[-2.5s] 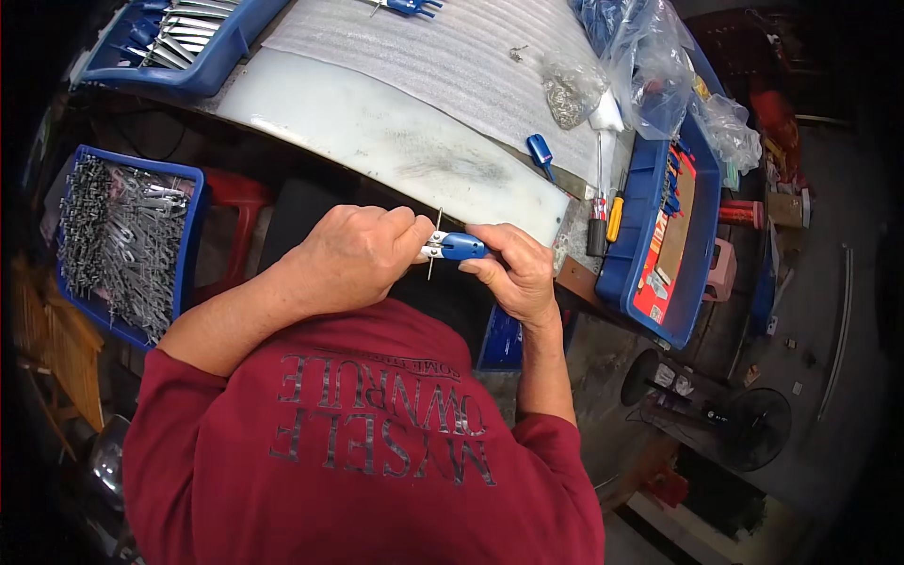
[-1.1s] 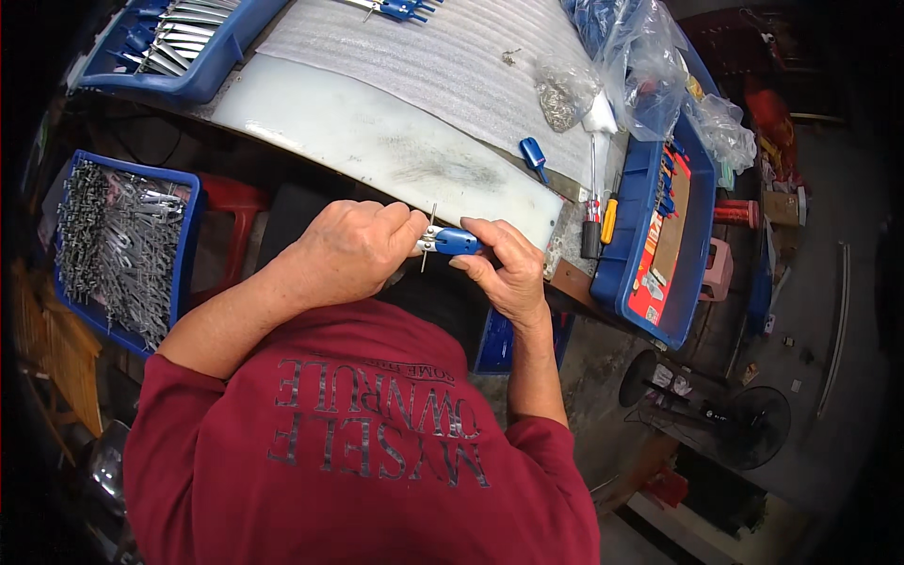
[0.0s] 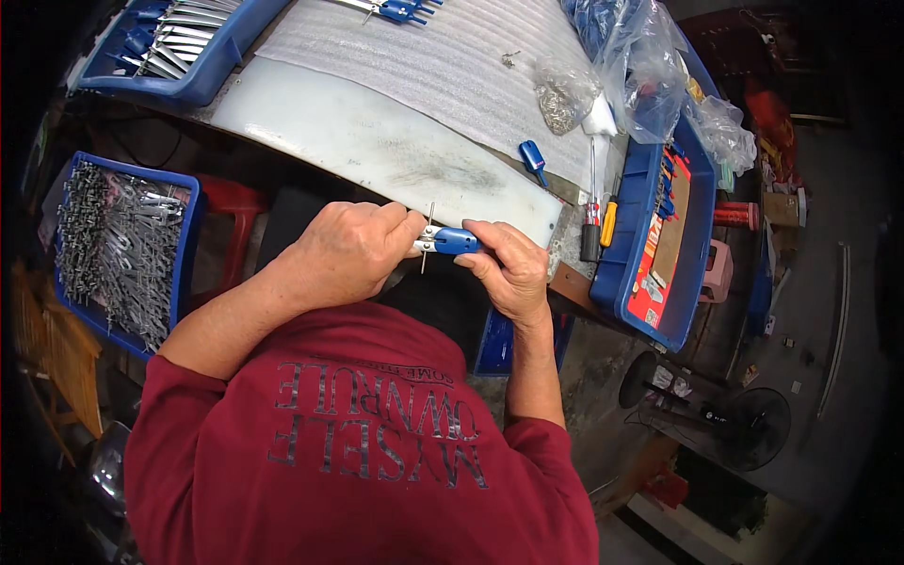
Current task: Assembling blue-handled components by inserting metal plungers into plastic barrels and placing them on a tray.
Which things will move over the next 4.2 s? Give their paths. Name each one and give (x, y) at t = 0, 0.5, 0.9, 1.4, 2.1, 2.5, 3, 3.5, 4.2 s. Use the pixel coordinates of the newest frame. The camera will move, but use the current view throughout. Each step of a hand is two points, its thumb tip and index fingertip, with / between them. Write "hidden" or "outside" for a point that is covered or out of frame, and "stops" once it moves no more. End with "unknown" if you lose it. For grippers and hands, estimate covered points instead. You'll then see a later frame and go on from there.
metal plier-like assembly with blue plastic barrel: (439, 240) (440, 230) (443, 212) (445, 174) (449, 182) stops
left hand: (406, 252)/(411, 231) (407, 238)/(410, 218) (411, 221)/(414, 201) (415, 184)/(414, 169) (419, 192)/(414, 179) stops
right hand: (455, 257)/(468, 225) (464, 255)/(481, 212) (490, 240)/(503, 205) (549, 168)/(555, 157) (523, 97)/(512, 85) (535, 100)/(533, 93) (527, 100)/(528, 94) stops

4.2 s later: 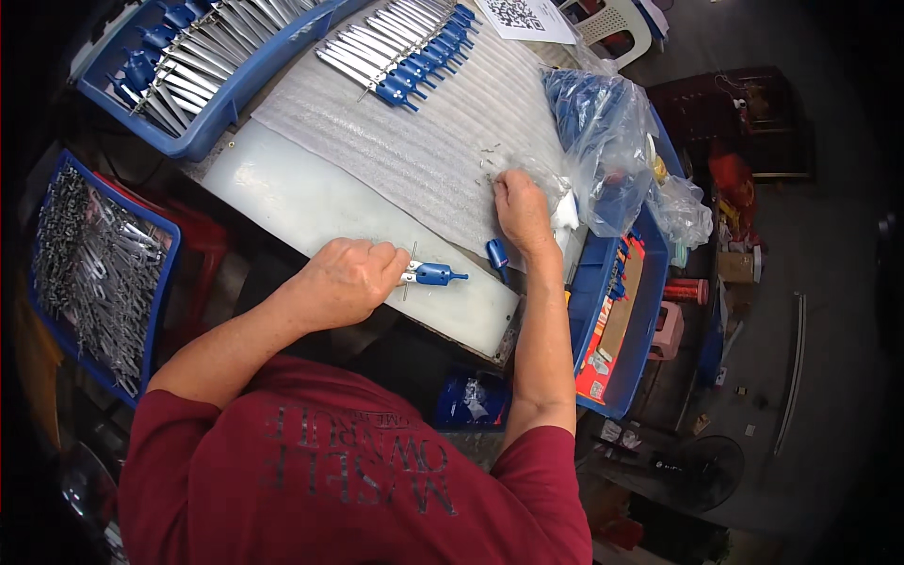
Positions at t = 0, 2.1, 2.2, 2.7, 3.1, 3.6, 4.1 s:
right hand: (497, 185)/(500, 183) (456, 272)/(461, 272) (457, 273)/(461, 272) (455, 276)/(459, 275) (454, 273)/(459, 275) (492, 219)/(494, 222) (491, 256)/(491, 244)

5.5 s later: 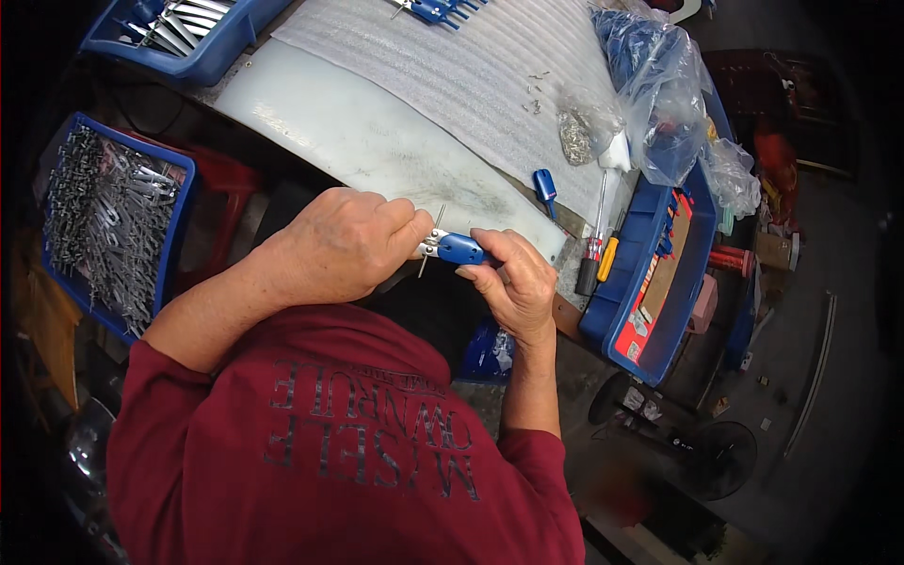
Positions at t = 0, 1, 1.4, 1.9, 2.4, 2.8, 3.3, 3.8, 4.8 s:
metal plier-like assembly with blue plastic barrel: (444, 246) (457, 192) stops
left hand: (404, 256)/(415, 228) (422, 198)/(416, 185) stops
right hand: (455, 269)/(475, 235) (556, 140)/(559, 134) (541, 116)/(543, 123) (548, 123)/(548, 127) (495, 193)/(503, 205) (492, 194)/(499, 201) (491, 194)/(493, 197) (486, 192)/(498, 202) (528, 108)/(532, 108)

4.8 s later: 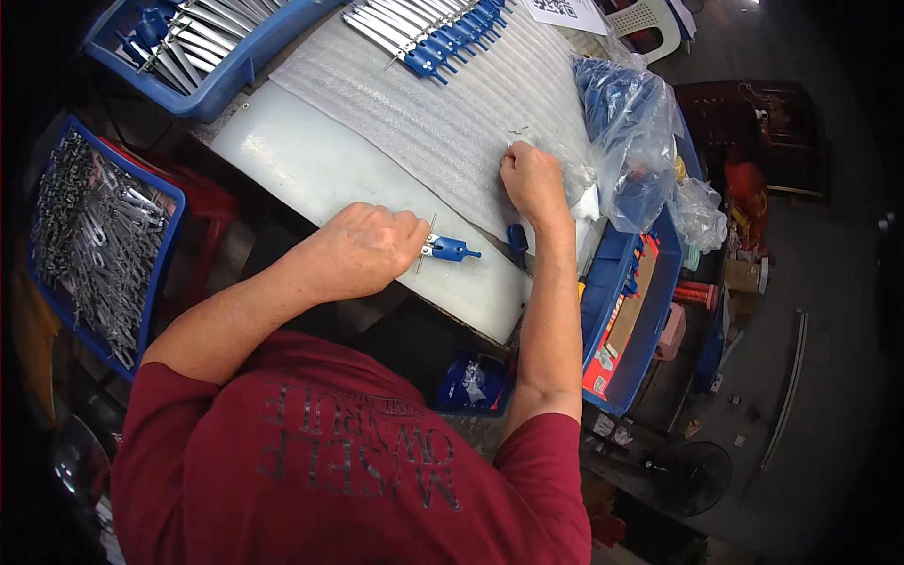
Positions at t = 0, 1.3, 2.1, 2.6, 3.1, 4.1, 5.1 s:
metal plier-like assembly with blue plastic barrel: (438, 247) (436, 244) (437, 245) (437, 260) (447, 282) (445, 284) (432, 261)
left hand: (403, 250)/(403, 238) (408, 248)/(403, 237) (404, 248)/(404, 238) (403, 264)/(402, 251) (404, 282)/(411, 268) (401, 281)/(413, 266) (393, 267)/(401, 247)
right hand: (505, 159)/(509, 158) (467, 254)/(470, 256) (464, 262)/(479, 252) (461, 261)/(458, 251) (471, 275)/(464, 275) (493, 275)/(463, 276) (492, 270)/(476, 254)

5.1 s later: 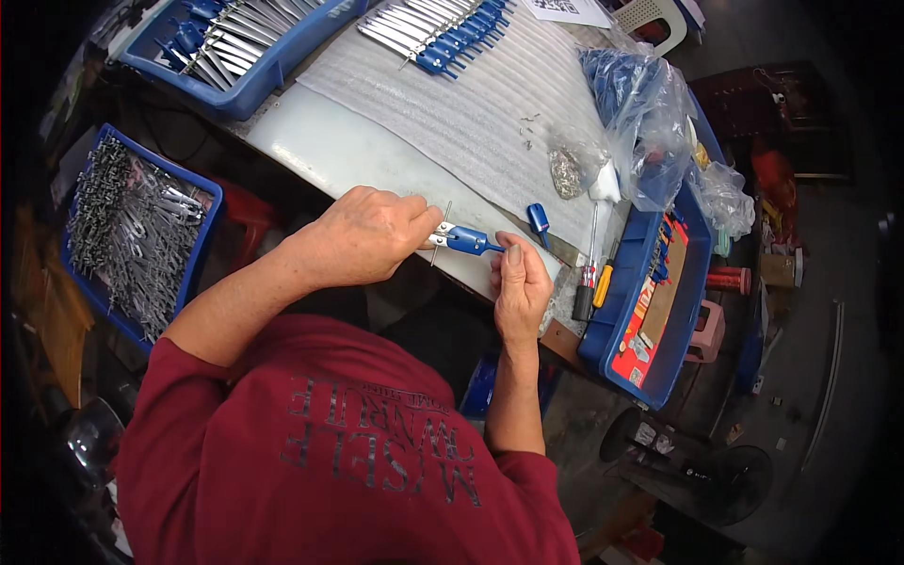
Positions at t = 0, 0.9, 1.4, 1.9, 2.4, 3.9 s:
metal plier-like assembly with blue plastic barrel: (452, 237) (407, 90) (404, 72) (406, 73) (401, 68) (401, 68)
left hand: (415, 245)/(421, 223) (377, 98)/(377, 89) (380, 70)/(390, 62) (383, 68)/(387, 66) (259, 195)/(254, 180) (117, 270)/(115, 271)
right hand: (512, 246)/(498, 235) (497, 258)/(495, 251) (498, 260)/(493, 254) (496, 258)/(492, 253) (520, 253)/(516, 243) (528, 242)/(524, 234)

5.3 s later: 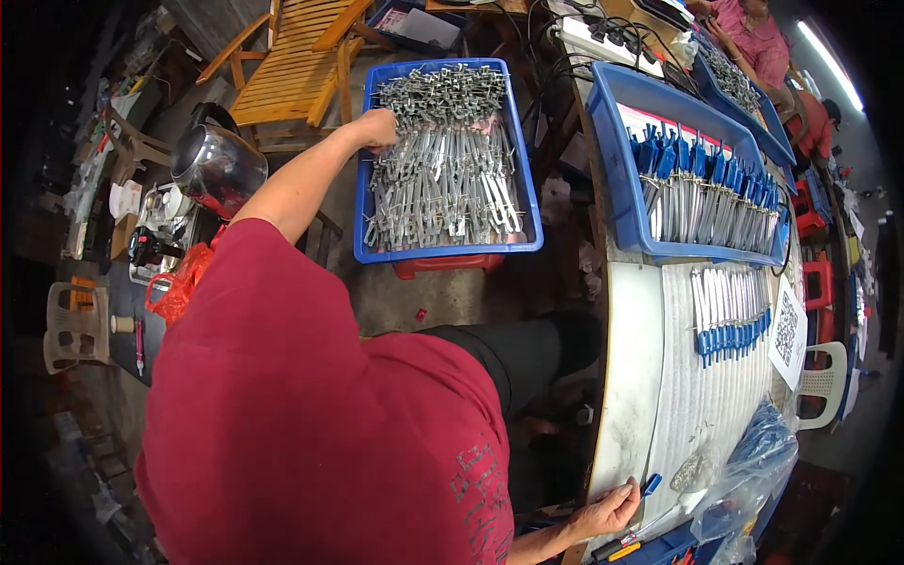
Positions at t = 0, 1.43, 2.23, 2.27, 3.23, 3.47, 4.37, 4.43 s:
bare metal plier-like part with cross pin: hidden (420, 91) (598, 443) (597, 443) (614, 434) stops
left hand: (390, 143)/(384, 146) (411, 68)/(405, 67) (610, 438)/(619, 433) (609, 439)/(618, 434) (627, 430)/(627, 431) (621, 436)/(629, 430) (609, 448)/(601, 447) (609, 449)/(601, 447)
right hand: (629, 487)/(631, 480) (616, 478)/(622, 471) (580, 457)/(590, 451) (580, 457)/(589, 451) (588, 450)/(576, 449) (590, 449)/(576, 450) stops

